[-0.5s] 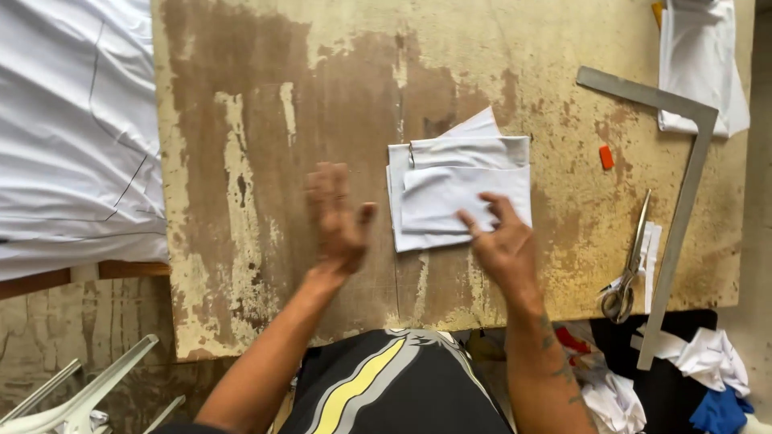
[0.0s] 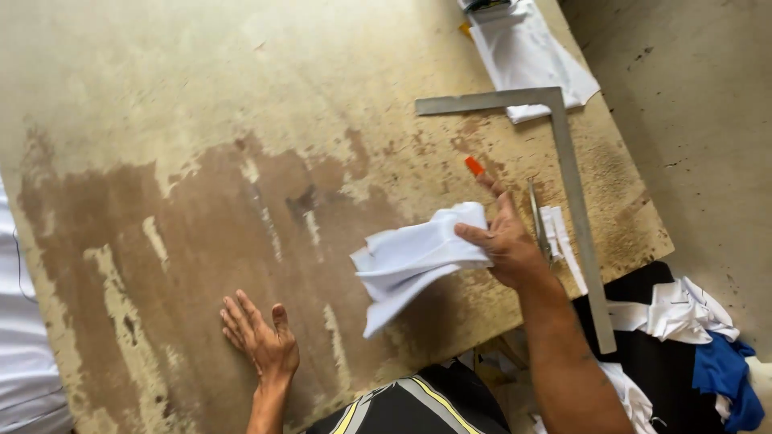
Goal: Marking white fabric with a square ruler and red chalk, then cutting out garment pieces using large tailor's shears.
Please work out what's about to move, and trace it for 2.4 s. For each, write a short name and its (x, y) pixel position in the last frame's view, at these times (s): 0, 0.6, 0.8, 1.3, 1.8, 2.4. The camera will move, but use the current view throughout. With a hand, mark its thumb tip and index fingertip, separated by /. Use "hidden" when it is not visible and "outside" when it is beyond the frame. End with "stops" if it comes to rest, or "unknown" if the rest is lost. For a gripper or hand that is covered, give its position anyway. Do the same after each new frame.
bundle of folded white fabric pieces: (420, 257) outside (530, 56) (526, 69) stops
metal square ruler: (566, 157) (566, 157) (566, 157) (566, 143) (628, 135) (613, 137)
left hand: (277, 309)/(237, 293) (304, 299)/(266, 289) stops
right hand: (460, 230)/(478, 178) outside (551, 89)/(557, 84) (556, 155)/(573, 144) (620, 159)/(638, 147) (532, 257)/(549, 239)

